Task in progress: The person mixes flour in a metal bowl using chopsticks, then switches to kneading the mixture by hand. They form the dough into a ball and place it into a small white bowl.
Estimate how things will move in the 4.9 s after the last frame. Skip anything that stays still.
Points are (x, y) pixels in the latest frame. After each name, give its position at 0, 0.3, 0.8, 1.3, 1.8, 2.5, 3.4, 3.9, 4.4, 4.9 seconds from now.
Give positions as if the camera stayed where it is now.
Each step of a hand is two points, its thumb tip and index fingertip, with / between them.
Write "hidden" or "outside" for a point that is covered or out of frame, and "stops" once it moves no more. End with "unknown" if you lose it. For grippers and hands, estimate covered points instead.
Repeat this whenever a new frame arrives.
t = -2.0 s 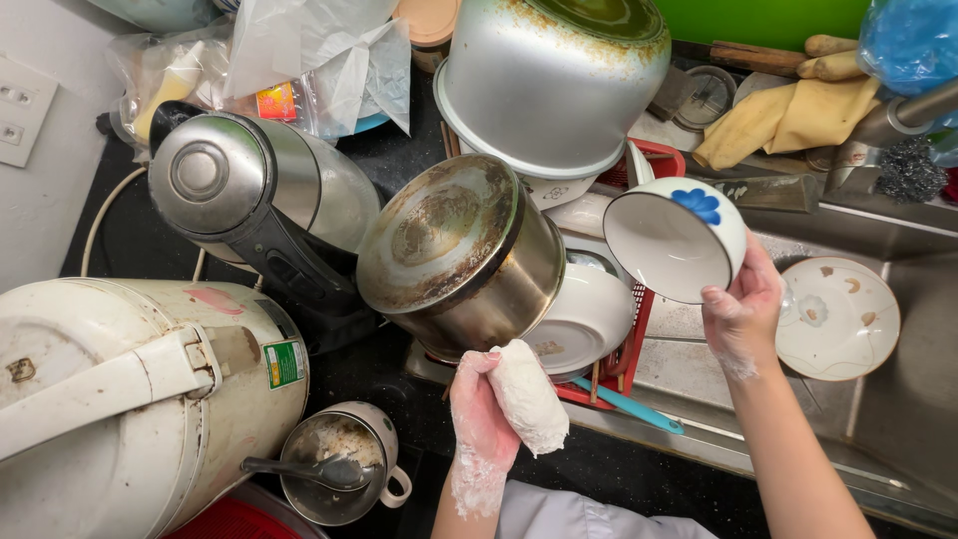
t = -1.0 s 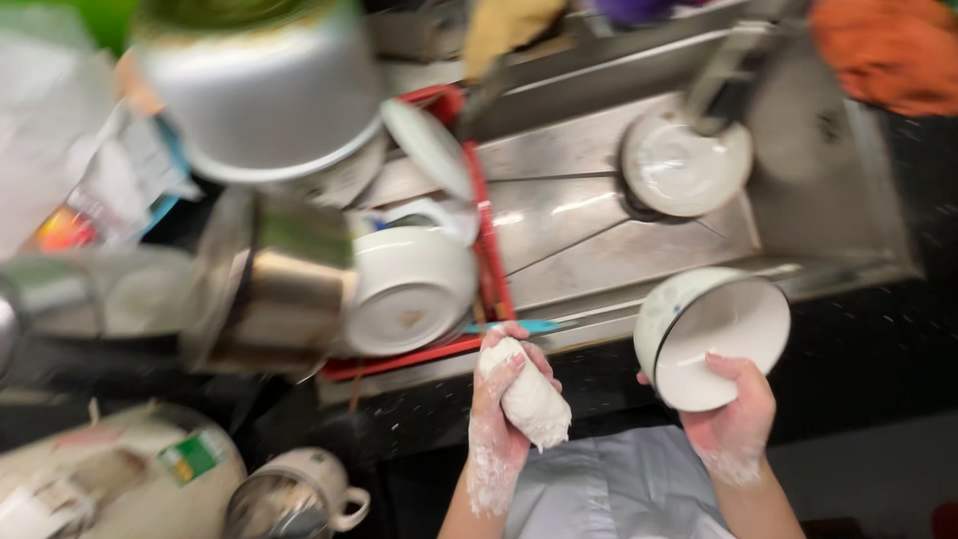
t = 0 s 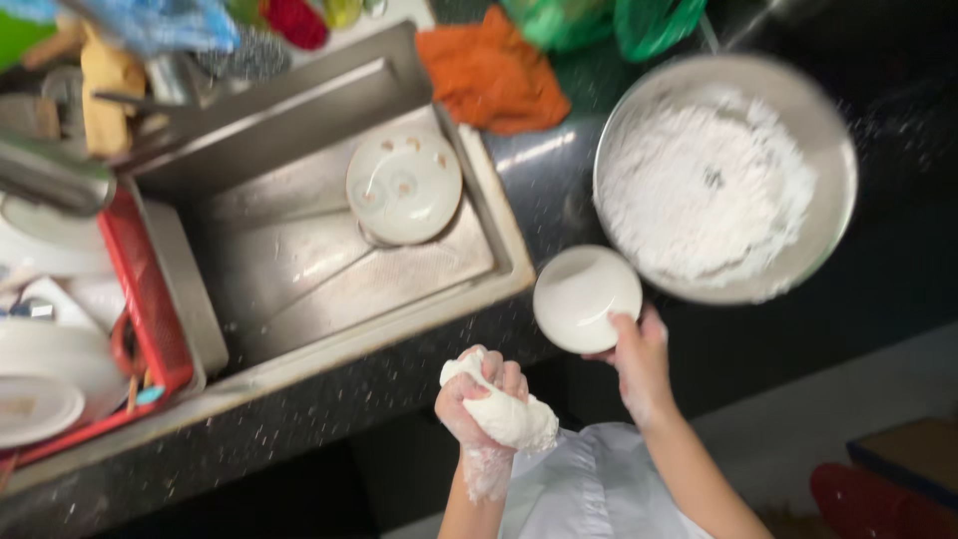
small white bowl with blue flower: (587, 299) (575, 298) (575, 260) stops
lump of white dough: (501, 407) (513, 361) (679, 220) (759, 164) (759, 163) (722, 155) (762, 179) (764, 172) (754, 153) (744, 164)
left hand: (479, 389)/(478, 383) (483, 347)/(483, 339) (597, 215)/(628, 198) (711, 139)/(715, 163) (693, 157)/(712, 146) (776, 115)/(717, 90) (712, 114)/(742, 145) (684, 97)/(623, 108) (700, 144)/(707, 140) (685, 141)/(715, 154)
right hand: (616, 311)/(612, 293) (610, 317)/(610, 307) (737, 238)/(743, 213) (767, 133)/(763, 155) (760, 73)/(709, 106) (705, 123)/(680, 142) (721, 94)/(714, 141) (756, 106)/(748, 156) (790, 74)/(758, 110) (761, 107)/(763, 160)

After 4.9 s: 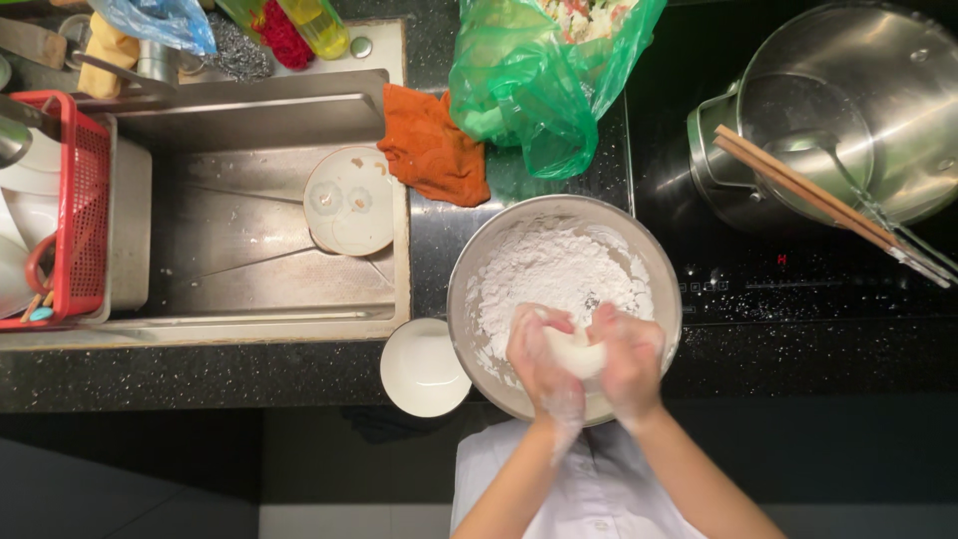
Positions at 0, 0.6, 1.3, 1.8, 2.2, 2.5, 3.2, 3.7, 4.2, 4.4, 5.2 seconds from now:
lump of white dough: (578, 353) (599, 382) (599, 356) (586, 380) (605, 392) (607, 390) (564, 395) (497, 438) (410, 448) (411, 405) (408, 364)
left hand: (529, 317)/(561, 333) (553, 312)/(571, 312) (596, 334)/(583, 282) (541, 313)/(555, 341) (578, 317)/(582, 358) (557, 294)/(506, 273) (501, 388)/(512, 367) (430, 382)/(449, 431) (335, 376)/(334, 360) (391, 414)/(389, 372) (364, 354)/(367, 328)
right hand: (613, 309)/(603, 352) (632, 283)/(557, 288) (648, 289)/(587, 298) (630, 345)/(605, 349) (625, 293)/(597, 327) (627, 316)/(573, 337) (623, 436)/(576, 343) (490, 368)/(494, 410) (411, 401)/(387, 424) (397, 378)/(411, 380) (388, 393)/(390, 345)

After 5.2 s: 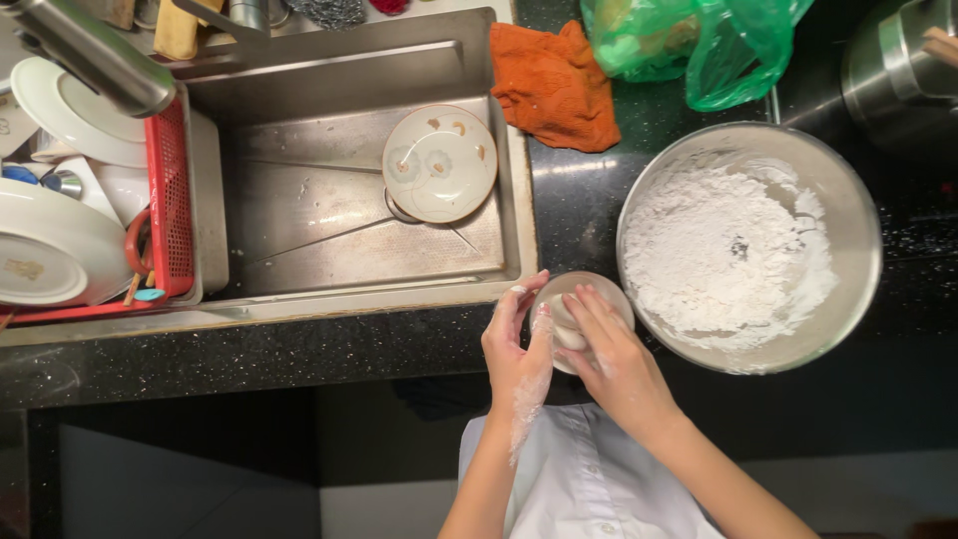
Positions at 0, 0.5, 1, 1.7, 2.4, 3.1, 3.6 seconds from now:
left hand: (544, 308)/(542, 280) (774, 330)/(708, 230) (900, 322)/(782, 242) (918, 343)/(798, 259) (932, 354)/(813, 260) (937, 361)/(815, 264) (913, 360)/(802, 266)
right hand: (566, 352)/(570, 296) (867, 299)/(858, 216) outside/(897, 225) outside/(904, 240) outside/(902, 244) outside/(893, 243) unknown

